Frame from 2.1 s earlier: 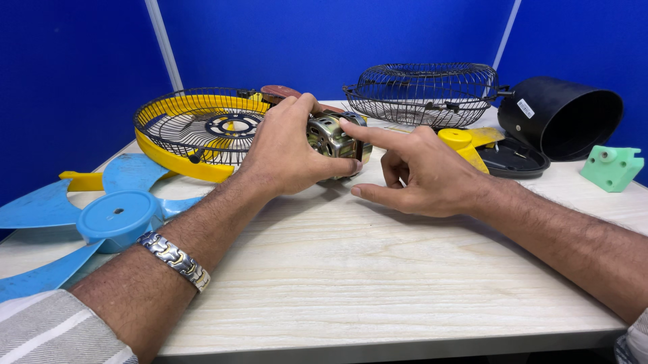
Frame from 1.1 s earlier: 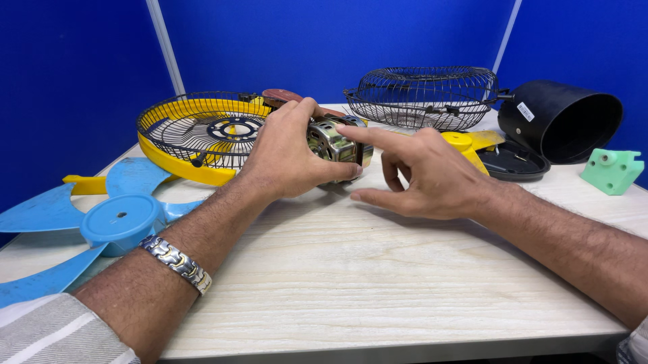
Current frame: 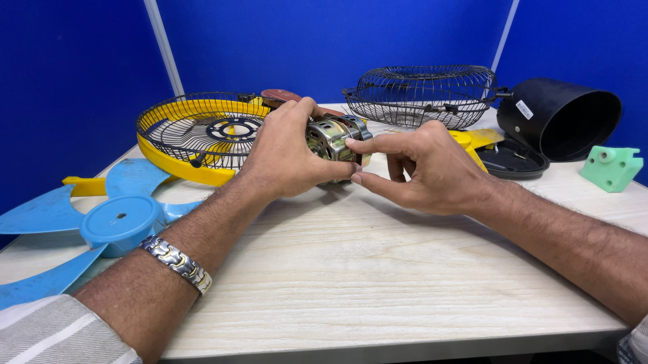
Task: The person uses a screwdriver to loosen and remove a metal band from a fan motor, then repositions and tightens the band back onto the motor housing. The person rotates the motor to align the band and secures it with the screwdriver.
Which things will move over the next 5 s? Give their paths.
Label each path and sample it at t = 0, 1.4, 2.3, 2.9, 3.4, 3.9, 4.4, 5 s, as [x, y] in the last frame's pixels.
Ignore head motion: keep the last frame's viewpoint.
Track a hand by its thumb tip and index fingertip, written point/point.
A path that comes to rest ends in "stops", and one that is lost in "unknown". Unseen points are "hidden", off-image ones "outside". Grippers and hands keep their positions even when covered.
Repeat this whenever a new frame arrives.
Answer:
left hand: [352, 170]/[319, 118] [341, 133]/[334, 133] [327, 131]/[317, 134] [327, 153]/[319, 143] [328, 153]/[324, 136] [329, 153]/[332, 141] [327, 151]/[335, 137] [329, 150]/[337, 136]
right hand: [361, 181]/[348, 146] [370, 163]/[362, 124] [362, 162]/[357, 141] [358, 158]/[353, 139] [353, 141]/[353, 141] stops

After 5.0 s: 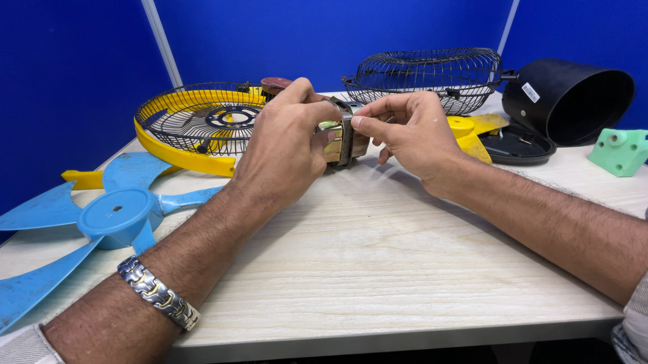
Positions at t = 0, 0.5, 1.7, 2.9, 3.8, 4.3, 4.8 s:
left hand: [330, 135]/[338, 120] [323, 137]/[330, 129] [333, 145]/[330, 126] [335, 143]/[330, 115] [338, 141]/[335, 117] [334, 140]/[334, 121] [330, 138]/[328, 111]

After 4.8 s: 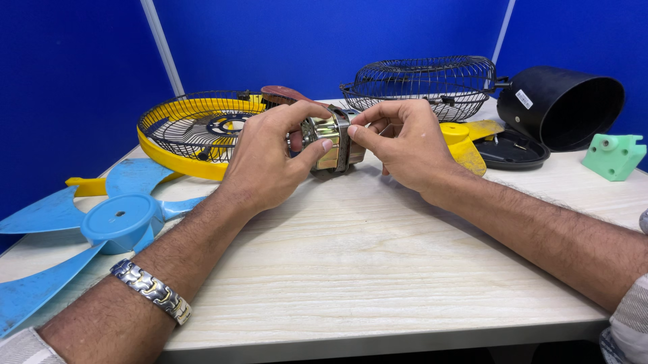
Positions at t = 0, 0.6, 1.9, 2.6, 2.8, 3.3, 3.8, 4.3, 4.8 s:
metal fan motor: [334, 141] [333, 141] [334, 141] [331, 140] [331, 140] [332, 138] [332, 135] [340, 137] [344, 127]
left hand: [327, 146]/[325, 119] [323, 146]/[326, 117] [324, 149]/[327, 120] [324, 148]/[316, 113] [319, 149]/[304, 115] [328, 156]/[328, 123] [327, 158]/[330, 121] [341, 134]/[333, 124] [341, 115]/[332, 117]
right hand: [352, 130]/[352, 131] [349, 131]/[350, 130] [351, 131]/[351, 132] [352, 131]/[355, 130] [353, 132]/[364, 121] [352, 133]/[361, 118] [349, 130]/[366, 110] [347, 129]/[339, 101] [337, 151]/[334, 99]

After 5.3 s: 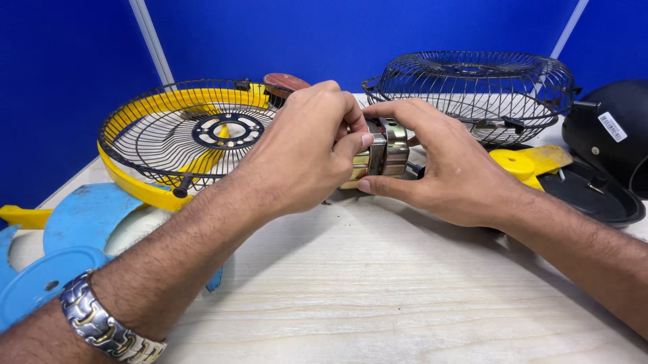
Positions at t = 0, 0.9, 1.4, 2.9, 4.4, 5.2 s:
left hand: [368, 137]/[350, 140] [368, 147]/[354, 121] [368, 146]/[350, 125] [365, 135]/[356, 118] [369, 143]/[357, 120] [361, 122]/[358, 118]

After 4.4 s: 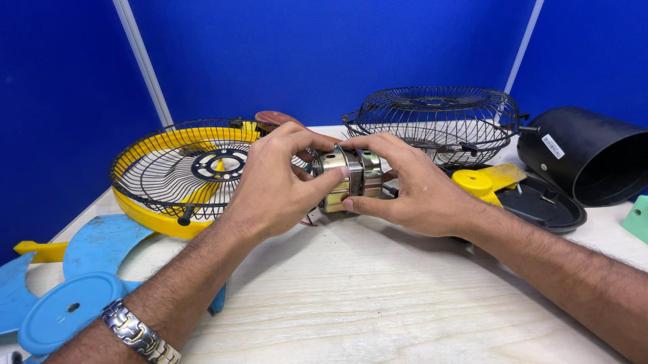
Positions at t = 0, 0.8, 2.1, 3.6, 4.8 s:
left hand: [341, 169]/[333, 151] [334, 153]/[333, 149] [340, 191]/[334, 171] [345, 180]/[335, 163] [334, 159]/[328, 152]
right hand: [345, 210]/[340, 147] [345, 208]/[340, 147] [348, 209]/[340, 148] [364, 177]/[364, 176] [365, 176]/[363, 174]

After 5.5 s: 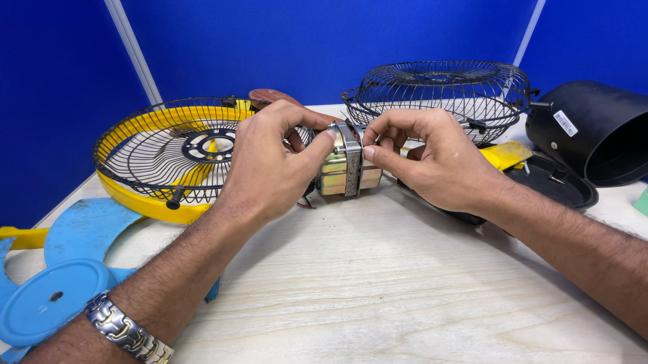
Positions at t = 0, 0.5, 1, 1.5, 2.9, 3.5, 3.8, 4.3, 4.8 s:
left hand: [333, 137]/[326, 129] [336, 147]/[324, 131] [334, 138]/[327, 127] [334, 139]/[327, 127] [333, 155]/[328, 146] [334, 150]/[327, 149] [331, 141]/[325, 141] [327, 137]/[310, 134] [326, 135]/[315, 133]

